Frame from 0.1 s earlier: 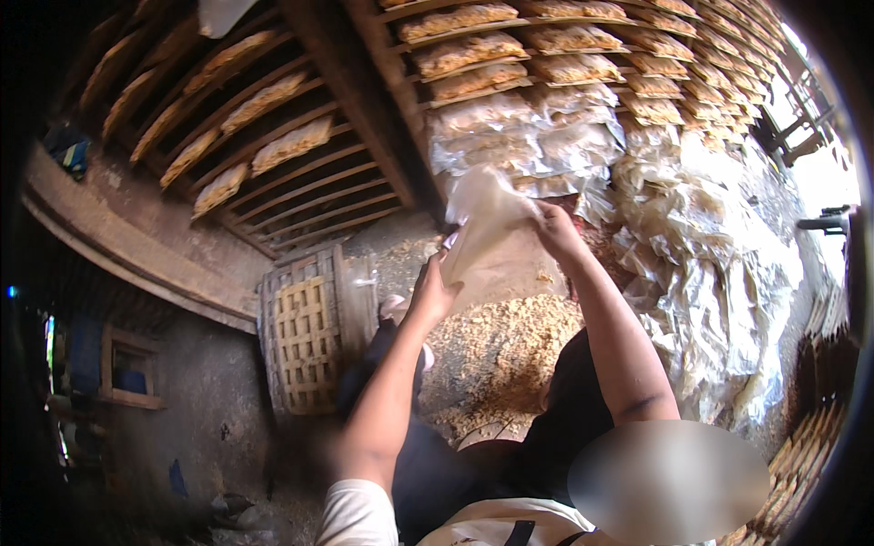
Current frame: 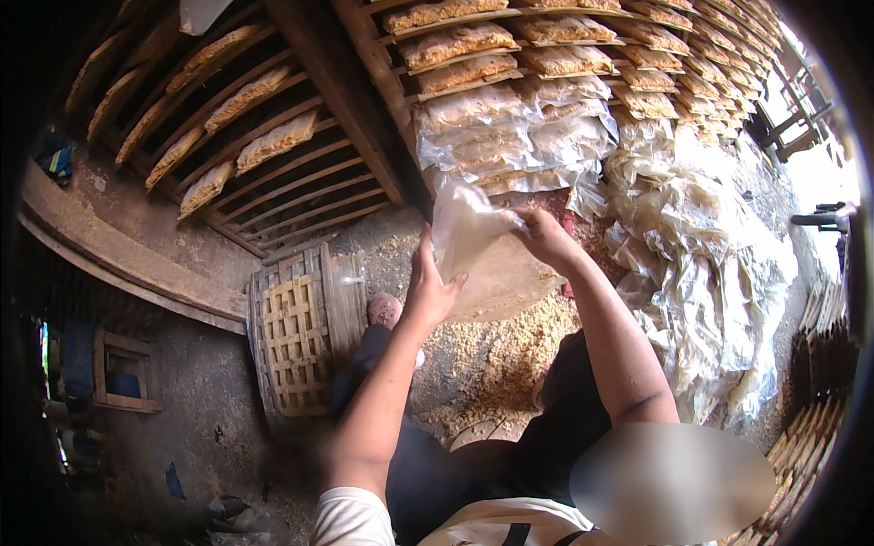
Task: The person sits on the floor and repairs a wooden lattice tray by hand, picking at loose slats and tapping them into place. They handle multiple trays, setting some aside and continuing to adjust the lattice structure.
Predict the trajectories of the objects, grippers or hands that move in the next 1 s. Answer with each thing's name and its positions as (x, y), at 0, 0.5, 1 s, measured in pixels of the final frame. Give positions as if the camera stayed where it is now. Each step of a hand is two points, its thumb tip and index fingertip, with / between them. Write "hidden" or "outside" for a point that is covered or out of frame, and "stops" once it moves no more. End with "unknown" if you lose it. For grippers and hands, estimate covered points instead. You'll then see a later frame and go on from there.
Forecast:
translucent plastic bag: (486, 251) (481, 281) (479, 295)
left hand: (463, 275)/(428, 224) (428, 257)/(427, 265) (467, 286)/(471, 233)
right hand: (505, 227)/(497, 218) (510, 253)/(505, 249) (489, 259)/(486, 248)

